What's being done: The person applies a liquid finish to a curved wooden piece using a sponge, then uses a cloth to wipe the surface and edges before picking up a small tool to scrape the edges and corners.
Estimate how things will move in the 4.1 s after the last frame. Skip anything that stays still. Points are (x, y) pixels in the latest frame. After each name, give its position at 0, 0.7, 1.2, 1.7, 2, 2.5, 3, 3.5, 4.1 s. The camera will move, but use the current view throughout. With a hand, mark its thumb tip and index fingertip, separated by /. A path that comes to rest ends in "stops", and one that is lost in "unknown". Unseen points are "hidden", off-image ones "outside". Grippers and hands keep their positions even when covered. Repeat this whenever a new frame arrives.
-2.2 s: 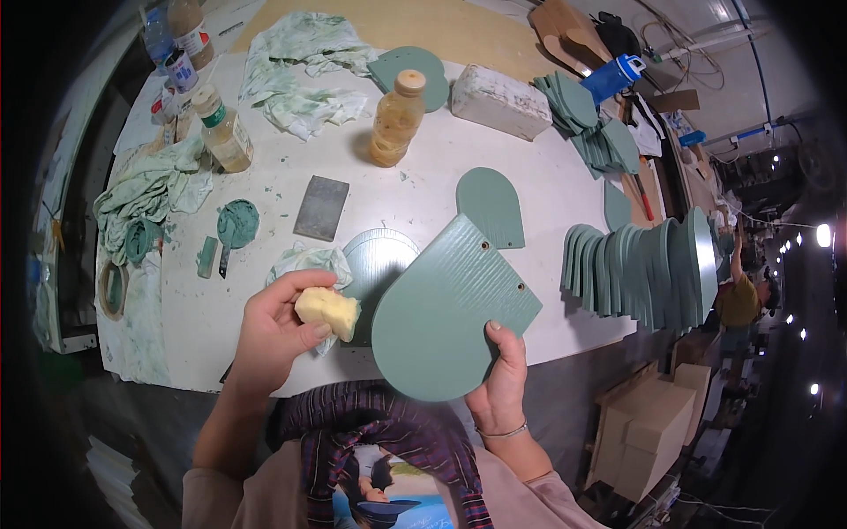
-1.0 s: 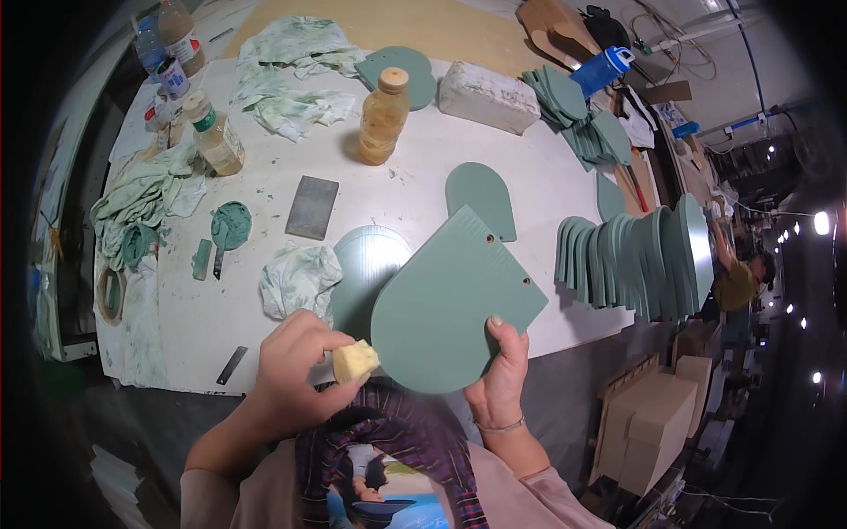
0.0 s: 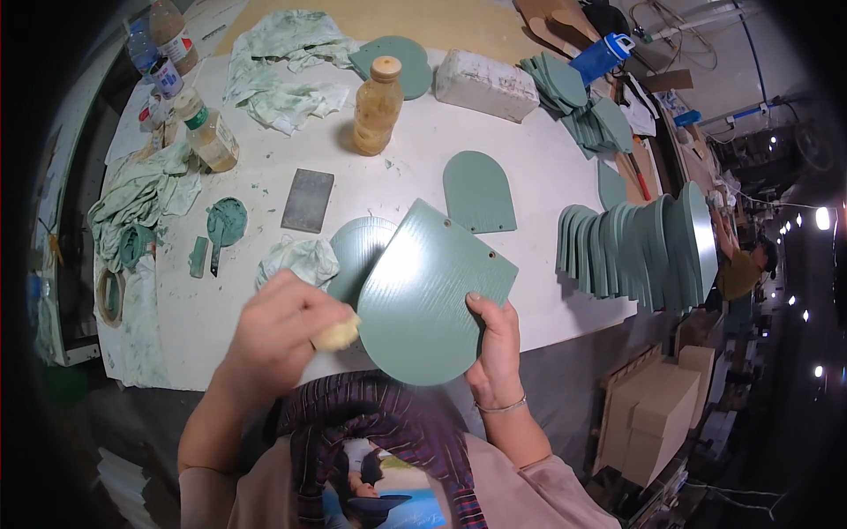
yellow sponge: (336, 332) (339, 340) (338, 327) (339, 333) (340, 351) (341, 341) (224, 237) (249, 250) (249, 250)
green-coated scraper blade: (216, 258) (216, 258) (216, 258) (216, 258) (216, 258) (216, 258) (213, 257) (210, 256) (203, 247)
left hand: (328, 331)/(346, 321) (307, 322)/(343, 311) (312, 327)/(343, 317) (308, 325)/(338, 310) (319, 347)/(341, 330) (322, 340)/(338, 317) (232, 248)/(218, 230) (217, 257)/(209, 251) (201, 257)/(203, 257)

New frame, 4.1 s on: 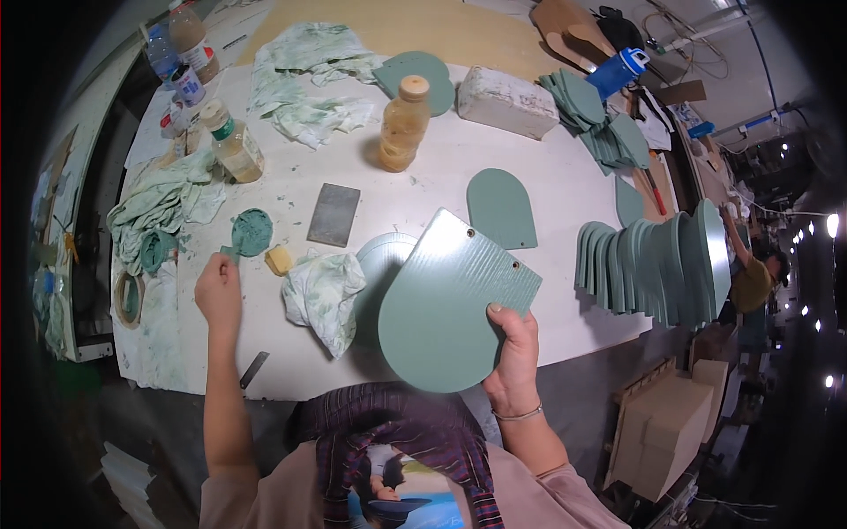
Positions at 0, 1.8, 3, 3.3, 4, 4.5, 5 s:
green arch-shaped wooden panel: (451, 303) hidden (477, 307) stops
green-coated scraper blade: (230, 253) (361, 333) (364, 341) (366, 341) (369, 349) (362, 336) (363, 332)
left hand: (228, 262)/(230, 263) (340, 343)/(351, 326) (339, 342)/(351, 324) (336, 345)/(351, 323) (347, 356)/(362, 337) (338, 343)/(356, 326) (332, 346)/(358, 334)

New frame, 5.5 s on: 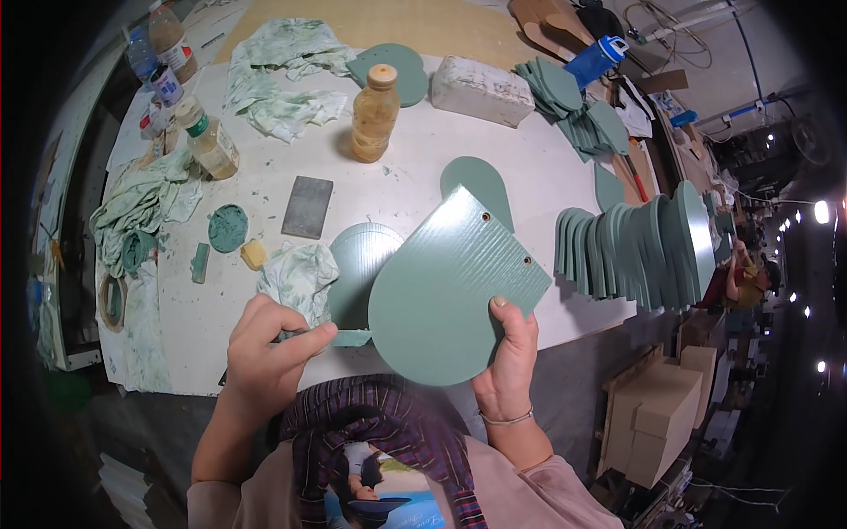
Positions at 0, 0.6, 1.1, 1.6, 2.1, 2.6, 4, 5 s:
green arch-shaped wooden panel: (451, 290) (448, 288) (450, 284) (465, 272) (454, 251) (436, 246) (402, 333) (394, 365)
green-coated scraper blade: (335, 337) (247, 259) (210, 262) stops
small green-stained white cloth: (298, 279) (298, 279) (298, 279) (392, 286) (361, 271) (382, 352) (319, 362) (319, 374)
left hand: (310, 340)/(330, 327) (240, 278)/(243, 255) (279, 289)/(280, 256) (354, 339)/(398, 324) (363, 345)/(388, 333) (393, 325)/(388, 290) (336, 322)/(347, 303) (350, 322)/(357, 321)
right hand: (496, 298)/(494, 267) (491, 297)/(490, 267) (486, 293)/(488, 268) (480, 288)/(485, 262) (475, 278)/(484, 253) (464, 283)/(471, 256) (464, 301)/(477, 263) (422, 330)/(418, 318)

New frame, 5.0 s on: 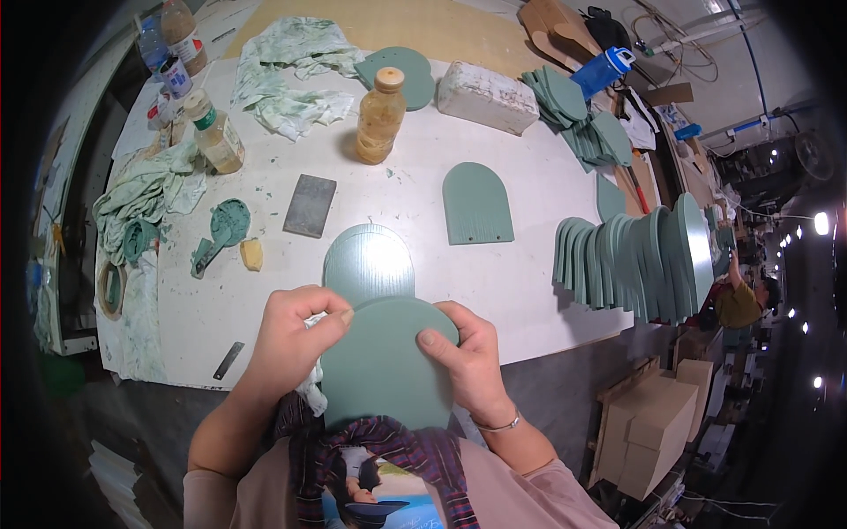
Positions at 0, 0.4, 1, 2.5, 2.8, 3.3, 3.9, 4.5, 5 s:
green arch-shaped wooden panel: (388, 365) (387, 367) (380, 366) (383, 362) (368, 361) (364, 354) (368, 351) (374, 344) (380, 336)
green-coated scraper blade: (209, 255) (209, 255) (209, 255) (209, 255) (209, 253) (213, 243) (214, 236) (216, 234) (217, 246)
small green-stained white cloth: (314, 370) (312, 372) (296, 333) (299, 342) (272, 341) stops
left hand: (346, 321)/(353, 320) (349, 320)/(355, 316) (289, 264)/(299, 280) (297, 327)/(300, 321) (210, 263)/(206, 255) (210, 248)/(206, 245) (213, 239)/(211, 243) (212, 241)/(211, 243) (215, 250)/(221, 252)
right hand: (418, 331)/(414, 319) (412, 336)/(408, 322) (405, 332)/(403, 322) (414, 327)/(410, 318) (397, 348)/(393, 319) (383, 356)/(385, 323) (388, 350)/(391, 316) (397, 343)/(399, 311) (405, 334)/(407, 299)

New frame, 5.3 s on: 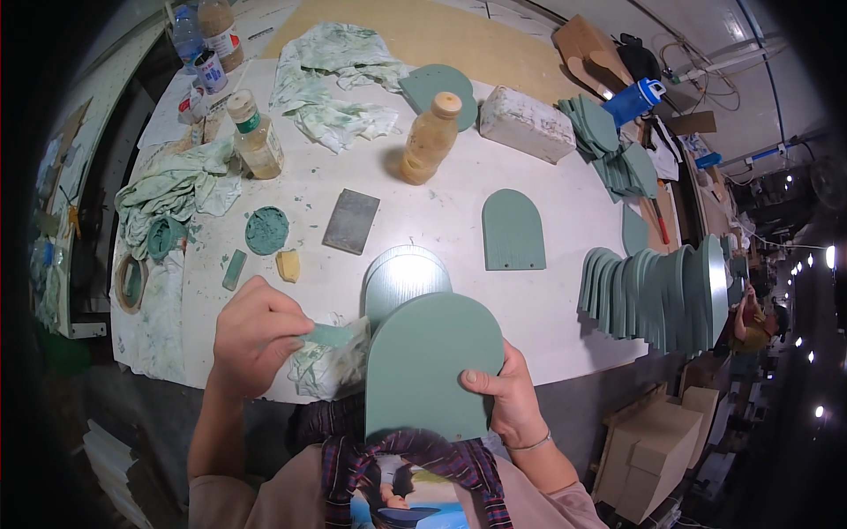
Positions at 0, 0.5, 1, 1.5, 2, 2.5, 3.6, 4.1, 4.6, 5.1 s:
green-coated scraper blade: (320, 333) (338, 350) (339, 350) (340, 338) (341, 331) (351, 321) (357, 315) (337, 311) (346, 321) (347, 326)
left hand: (299, 336)/(306, 323) (313, 347)/(330, 340) (309, 351)/(330, 343) (310, 343)/(331, 335) (312, 337)/(332, 328) (325, 324)/(343, 316) (323, 314)/(348, 305) (314, 312)/(328, 303) (322, 318)/(333, 313) (321, 319)/(332, 314)

